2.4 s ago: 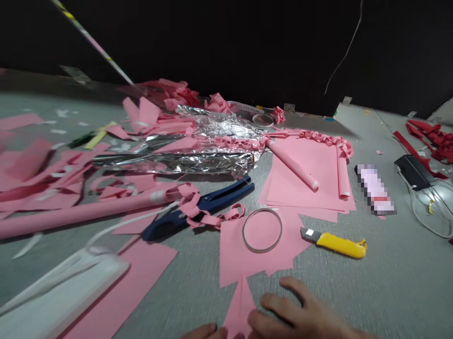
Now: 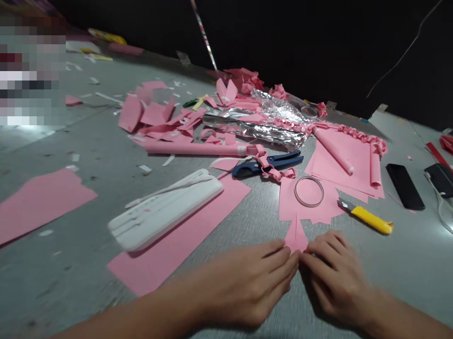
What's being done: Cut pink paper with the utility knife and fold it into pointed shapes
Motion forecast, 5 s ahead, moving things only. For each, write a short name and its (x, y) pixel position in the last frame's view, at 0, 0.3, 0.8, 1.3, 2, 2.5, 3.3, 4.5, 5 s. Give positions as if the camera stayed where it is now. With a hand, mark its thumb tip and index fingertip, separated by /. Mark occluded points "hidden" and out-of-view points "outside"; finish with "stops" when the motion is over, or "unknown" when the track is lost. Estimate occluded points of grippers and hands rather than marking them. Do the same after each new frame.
left hand: (293, 279)/(299, 267) (282, 308)/(284, 288) (278, 299)/(285, 287) (280, 300)/(287, 284) (285, 282)/(295, 272) (286, 269)/(297, 264) (293, 258)/(294, 260) (294, 266)/(298, 258) (295, 265)/(298, 257)
right hand: (313, 263)/(297, 260) (313, 265)/(295, 262) (309, 267)/(292, 261) (314, 268)/(293, 262) (309, 265)/(294, 264) (312, 267)/(293, 263) (315, 265)/(296, 261) (314, 252)/(299, 246) (314, 252)/(300, 245)

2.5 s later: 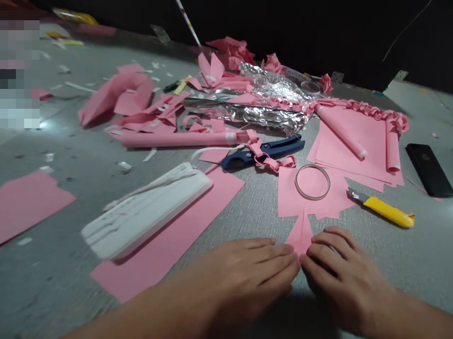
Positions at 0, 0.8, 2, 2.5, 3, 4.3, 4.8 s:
left hand: (287, 279)/(301, 270) (295, 265)/(298, 263) (298, 271)/(302, 261) (298, 270)/(302, 261) (297, 271)/(301, 261) (303, 280)/(307, 266) (301, 279)/(305, 268)
right hand: (318, 270)/(297, 266) (322, 268)/(300, 264) (321, 255)/(303, 248) (321, 254)/(304, 246) (319, 260)/(306, 260) (324, 264)/(309, 268) (321, 281)/(313, 292)

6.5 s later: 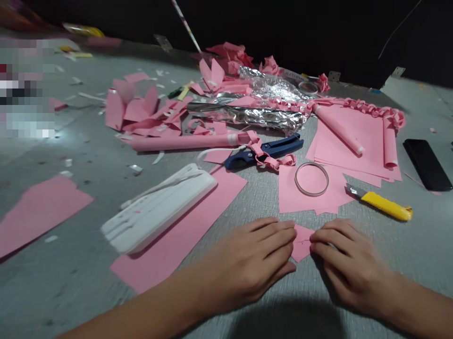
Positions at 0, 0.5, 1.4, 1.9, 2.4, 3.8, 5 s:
small pointed folded pink paper: (302, 242) (300, 238) (299, 236) (300, 235) (298, 231) stops
left hand: (298, 260)/(296, 250) (296, 253)/(294, 248) (296, 256)/(294, 256) (295, 245)/(294, 256) (286, 239)/(288, 251) (281, 238)/(287, 252) (280, 238)/(286, 249)
right hand: (323, 255)/(306, 256) (317, 246)/(307, 248) (313, 245)/(306, 248) (315, 243)/(308, 247) (315, 240)/(316, 244) (317, 236)/(317, 249) (316, 233)/(315, 243)

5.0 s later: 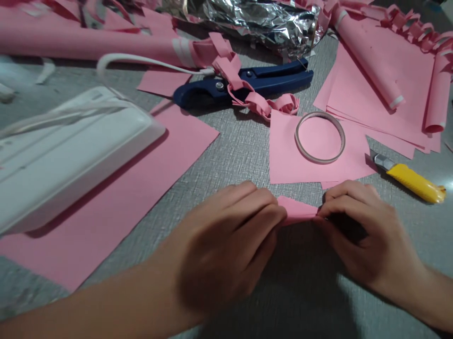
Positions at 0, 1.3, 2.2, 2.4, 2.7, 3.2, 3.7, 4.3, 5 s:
left hand: (272, 217)/(279, 229) (266, 237)/(283, 227) unknown
right hand: (322, 212)/(319, 226) (331, 226)/(316, 231) (322, 218)/(316, 229) (324, 218)/(313, 232) (329, 219)/(311, 235) (328, 215)/(311, 229) (322, 219)/(317, 222) (327, 213)/(318, 228) (330, 216)/(317, 225)

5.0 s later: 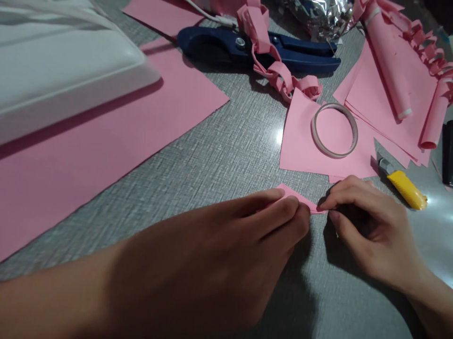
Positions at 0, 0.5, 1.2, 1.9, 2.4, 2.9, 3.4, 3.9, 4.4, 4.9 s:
left hand: (287, 255)/(299, 231) (289, 250)/(300, 229) (287, 247)/(301, 227) (287, 244)/(303, 227) (279, 255)/(307, 230) unknown
right hand: (333, 210)/(322, 217) (335, 211)/(322, 217) (335, 212)/(323, 218) (333, 210)/(322, 219) (335, 212)/(321, 219) (336, 212)/(323, 219) (324, 209)/(321, 220) (324, 206)/(327, 223) (331, 203)/(329, 215) (326, 205)/(322, 212)

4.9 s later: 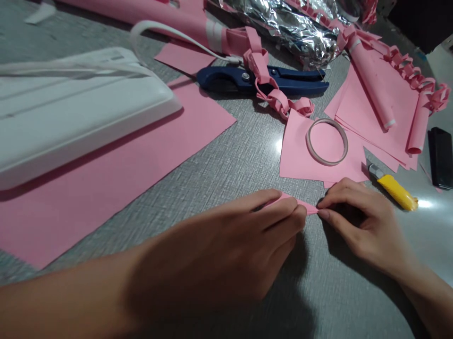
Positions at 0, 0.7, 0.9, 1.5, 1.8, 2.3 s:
left hand: (292, 238)/(297, 222) (287, 244)/(289, 229) (285, 246)/(288, 228) (277, 233)/(273, 234) (277, 228)/(271, 233) (282, 230)/(290, 224)
right hand: (321, 208)/(317, 214) (323, 206)/(319, 216) (323, 205)/(321, 217) (323, 207)/(323, 219) (323, 207)/(322, 218) (322, 224)/(307, 224)

